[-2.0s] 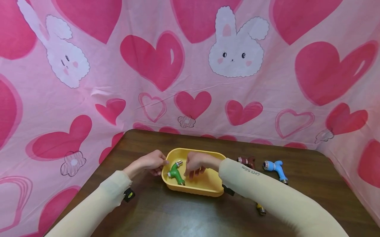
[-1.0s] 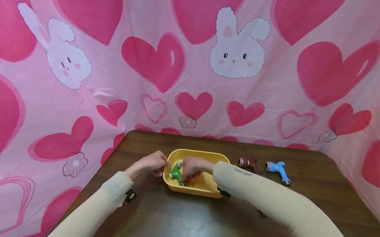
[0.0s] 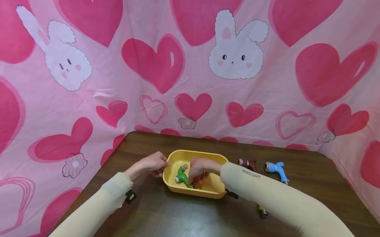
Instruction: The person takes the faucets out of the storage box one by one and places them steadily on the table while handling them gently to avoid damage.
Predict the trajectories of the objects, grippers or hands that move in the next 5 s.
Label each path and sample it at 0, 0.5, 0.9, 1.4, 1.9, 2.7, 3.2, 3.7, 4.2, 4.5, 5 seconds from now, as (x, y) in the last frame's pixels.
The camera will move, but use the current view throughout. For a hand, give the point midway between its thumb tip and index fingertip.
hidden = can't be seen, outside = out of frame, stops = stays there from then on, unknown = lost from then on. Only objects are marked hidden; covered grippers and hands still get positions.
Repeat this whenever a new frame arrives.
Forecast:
green faucet: (183, 177) (188, 177) (188, 177) (189, 177) (191, 177) (191, 177) (191, 177) (192, 177) (192, 177) (193, 177) (194, 173)
right hand: (191, 186) (196, 186) (197, 186) (198, 185) (200, 184) (197, 181) (195, 182) (195, 183) (197, 182) (197, 182) (198, 179)

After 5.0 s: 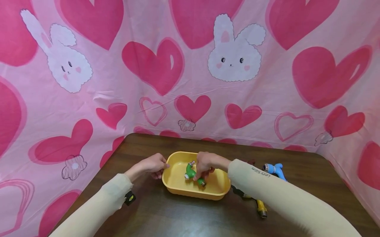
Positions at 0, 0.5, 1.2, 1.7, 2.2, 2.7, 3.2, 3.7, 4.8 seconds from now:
green faucet: (193, 174) (194, 173) (197, 174) (200, 174) (203, 175) (204, 174) (206, 174) (207, 176) (212, 178)
right hand: (197, 180) (198, 179) (203, 180) (204, 180) (207, 181) (208, 180) (211, 181) (213, 182) (217, 184)

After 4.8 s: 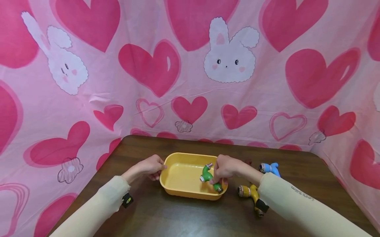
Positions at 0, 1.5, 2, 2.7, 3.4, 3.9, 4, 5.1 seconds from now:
green faucet: (209, 178) (217, 178) (220, 178) (225, 179) (232, 178) (238, 178) (241, 178) (252, 183)
right hand: (214, 184) (223, 185) (226, 186) (232, 187) (238, 187) (245, 188) (247, 188) (258, 193)

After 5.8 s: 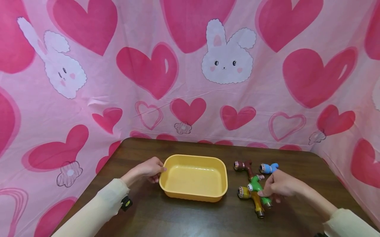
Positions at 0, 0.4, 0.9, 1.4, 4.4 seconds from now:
green faucet: (258, 188) (262, 190) (269, 193) (276, 196) (282, 204)
right hand: (266, 198) (271, 201) (278, 204) (284, 207) (293, 211)

